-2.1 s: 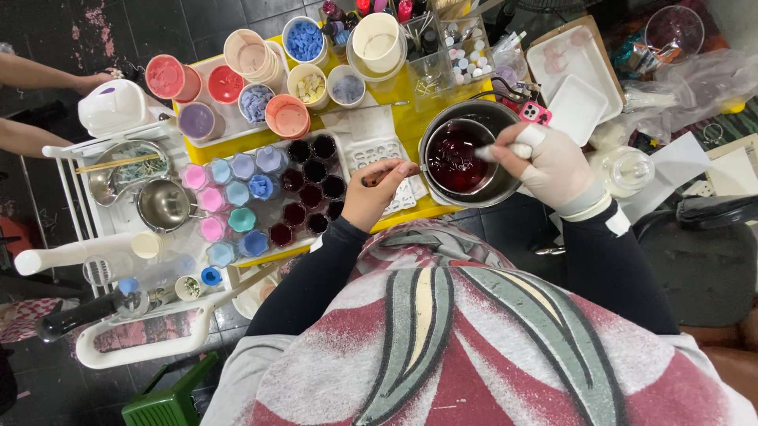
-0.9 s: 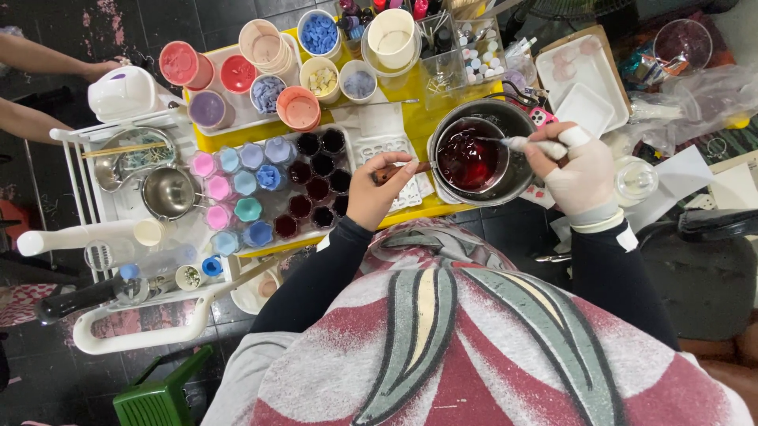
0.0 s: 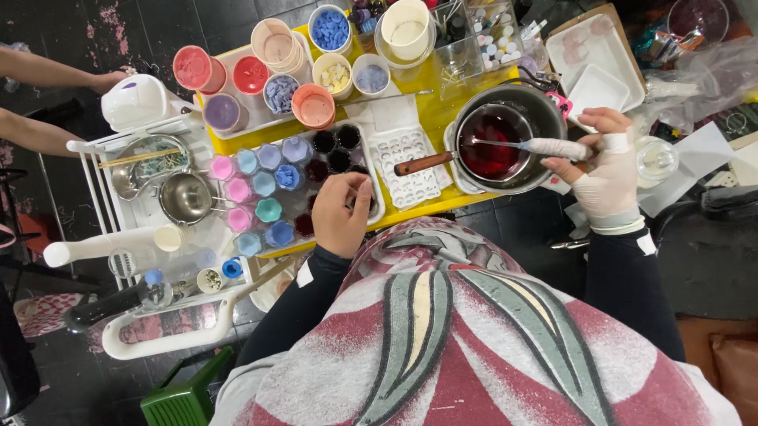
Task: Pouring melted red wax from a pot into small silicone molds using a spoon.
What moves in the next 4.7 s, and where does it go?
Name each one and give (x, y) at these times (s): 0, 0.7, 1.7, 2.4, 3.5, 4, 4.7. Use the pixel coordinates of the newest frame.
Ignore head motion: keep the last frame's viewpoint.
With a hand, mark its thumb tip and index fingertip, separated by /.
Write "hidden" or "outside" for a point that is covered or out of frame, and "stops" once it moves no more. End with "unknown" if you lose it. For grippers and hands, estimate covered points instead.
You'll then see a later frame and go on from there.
left hand: (368, 184)/(365, 180) (307, 225)/(308, 211) (286, 250)/(283, 241) (287, 248)/(262, 232) (307, 209)/(309, 207) (306, 209)/(307, 206) (345, 232)/(347, 220)
right hand: (547, 163)/(581, 120) (613, 145)/(654, 119) (409, 228)/(402, 221) (338, 220)/(339, 209) (399, 219)/(400, 211) (403, 219)/(402, 210) (366, 251)/(349, 193)

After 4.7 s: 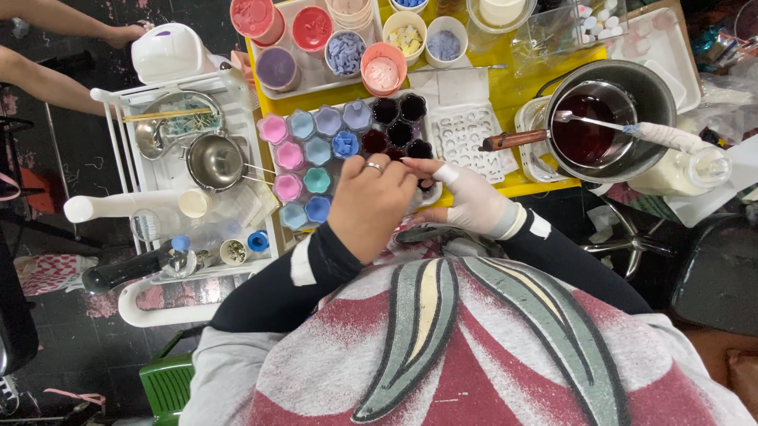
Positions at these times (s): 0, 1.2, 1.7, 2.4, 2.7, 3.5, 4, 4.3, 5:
flower cup of dark red wax: (358, 199) (358, 199) (356, 184) (352, 172) (352, 166) (346, 170) stops
left hand: (403, 197)/(408, 185) (367, 205)/(340, 185) (360, 200)/(343, 182) (358, 187)/(342, 173) (355, 178)/(341, 166) (394, 188)/(404, 175) (397, 179)/(401, 173) (389, 184)/(390, 182) (392, 185)/(390, 184)
right hand: (417, 221)/(407, 160) (461, 218)/(466, 162) (460, 219)/(464, 166) stops

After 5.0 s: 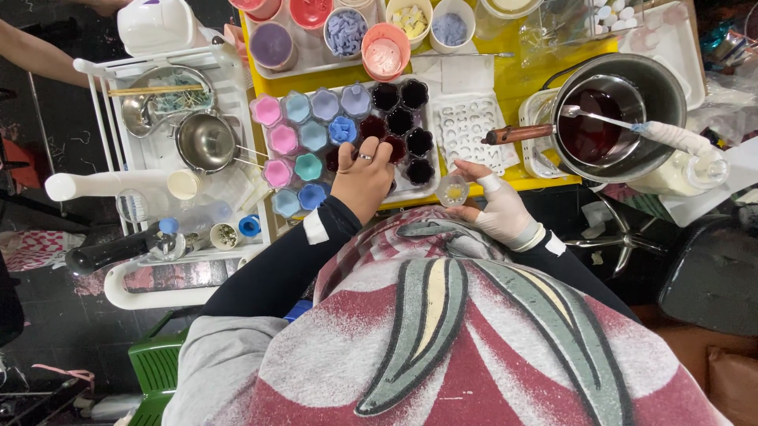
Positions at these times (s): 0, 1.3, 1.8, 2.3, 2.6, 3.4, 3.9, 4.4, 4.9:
small clear flower cup: (452, 191) (448, 189) (453, 187) (465, 189) (465, 190) (454, 188) (441, 188) (432, 190) (417, 185)
flower cup of near-black wax: (419, 172) (419, 172) (419, 172) (419, 172) (413, 168) (384, 182) (377, 184) (371, 187) (370, 188)
left hand: (381, 175)/(379, 174) (347, 201)/(339, 192) (354, 200)/(331, 186) (418, 187)/(393, 160) (427, 186)/(391, 161) (390, 195)/(366, 183) (383, 198)/(362, 187) (378, 198)/(352, 196) (382, 201)/(359, 184)
right hand: (450, 214)/(454, 163) (449, 210)/(453, 157) (449, 210)/(457, 156) (457, 213)/(470, 160) (456, 214)/(471, 161) (449, 208)/(460, 156) (440, 206)/(449, 155) (434, 208)/(436, 156) (422, 200)/(421, 155)

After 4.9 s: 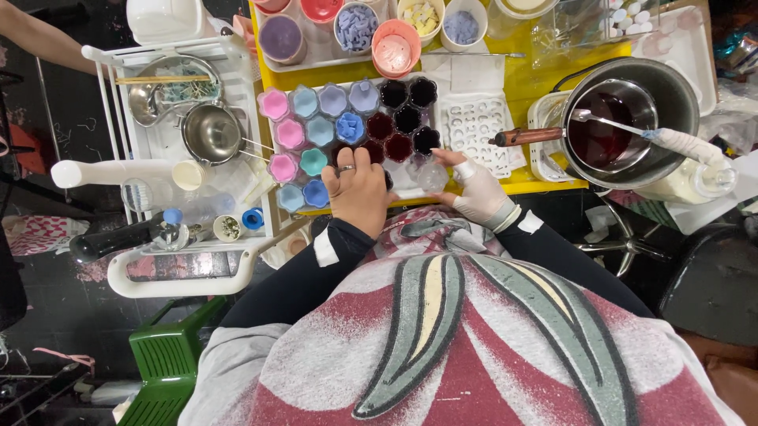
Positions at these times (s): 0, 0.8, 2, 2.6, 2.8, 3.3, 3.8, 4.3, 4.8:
small clear flower cup: (432, 178) (424, 181) (416, 171) (416, 171) (416, 171) (416, 171) (416, 171) hidden hidden
flower cup of near-black wax: (384, 181) hidden hidden hidden hidden hidden (382, 152) stops
left hand: (394, 194)/(372, 177) (414, 189)/(414, 168) (414, 193)/(394, 171) (417, 194)/(394, 169) (416, 194)/(394, 167) (414, 204)/(397, 168) (456, 203)/(455, 189) (508, 153)/(513, 147) (505, 114)/(509, 111)
right hand: (434, 195)/(435, 149) (428, 196)/(435, 168) (430, 161)/(436, 125) (426, 161)/(439, 128) (425, 162)/(439, 127) (448, 174)/(471, 127) (518, 198)/(526, 192) (557, 117)/(560, 129) (532, 33)/(539, 24)

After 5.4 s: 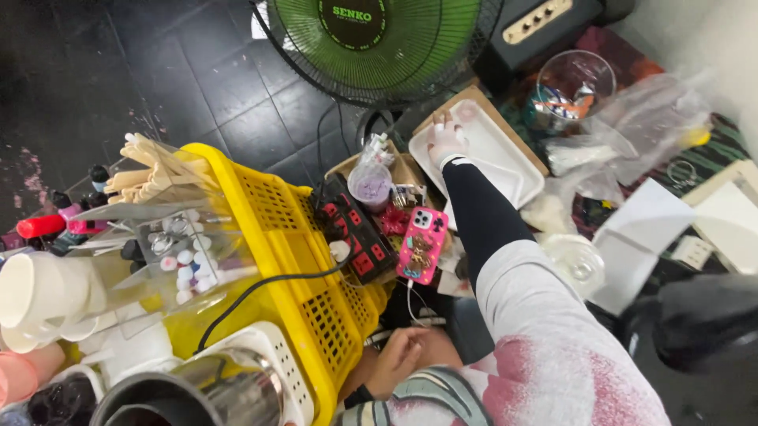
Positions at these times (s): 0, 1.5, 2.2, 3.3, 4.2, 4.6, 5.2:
bunch of clear pinkish cups: (441, 128) (418, 293) (417, 282) outside outside outside outside
clear flower cup with yellow bits: (467, 112) (467, 112) (519, 53) outside hidden hidden hidden
left hand: (418, 348)/(425, 332) (397, 267)/(419, 276) (401, 260)/(424, 269) (400, 375)/(407, 402) outside outside outside
right hand: (429, 143)/(437, 111) (464, 122)/(478, 103) (491, 101)/(488, 88) outside/(462, 417) outside outside outside

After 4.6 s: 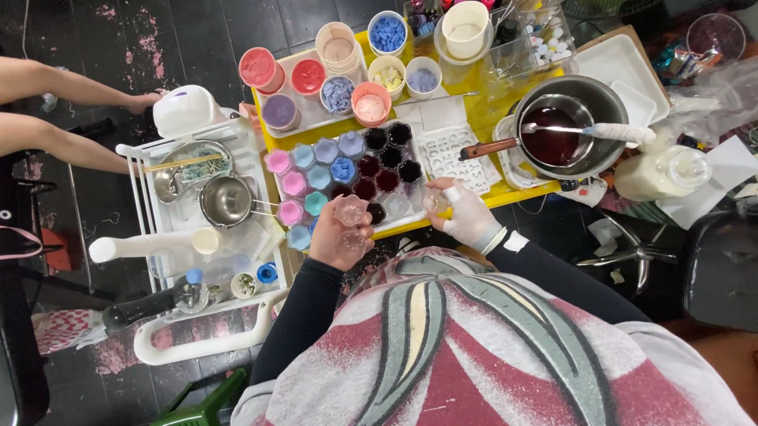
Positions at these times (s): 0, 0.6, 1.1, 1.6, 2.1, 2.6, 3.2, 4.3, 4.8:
white alphabet silicone mold: (456, 161) (456, 161) (456, 161) (456, 161) (456, 161) (456, 161) (441, 168) (454, 130) (445, 100)
bunch of clear pinkish cups: (352, 222) (360, 231) (364, 230) (381, 240) (383, 242) (375, 244) (370, 246) stops
clear flower cup with yellow bits: (436, 201) (432, 208) (447, 201) (449, 206) (415, 214) (408, 231) (403, 233) (400, 233) (398, 229)
left hand: (340, 196)/(361, 205) (346, 206)/(367, 215) (348, 207)/(374, 214) (364, 203)/(391, 225) (369, 201)/(397, 231) (362, 204)/(387, 235) (359, 209)/(382, 238) stops
right hand: (430, 217)/(429, 187) (430, 223)/(430, 187) (436, 216)/(446, 186) (433, 223)/(447, 181) (421, 236)/(419, 197) (451, 192)/(463, 170) (437, 178)/(471, 162) (470, 150)/(481, 132) (452, 110)/(465, 100)

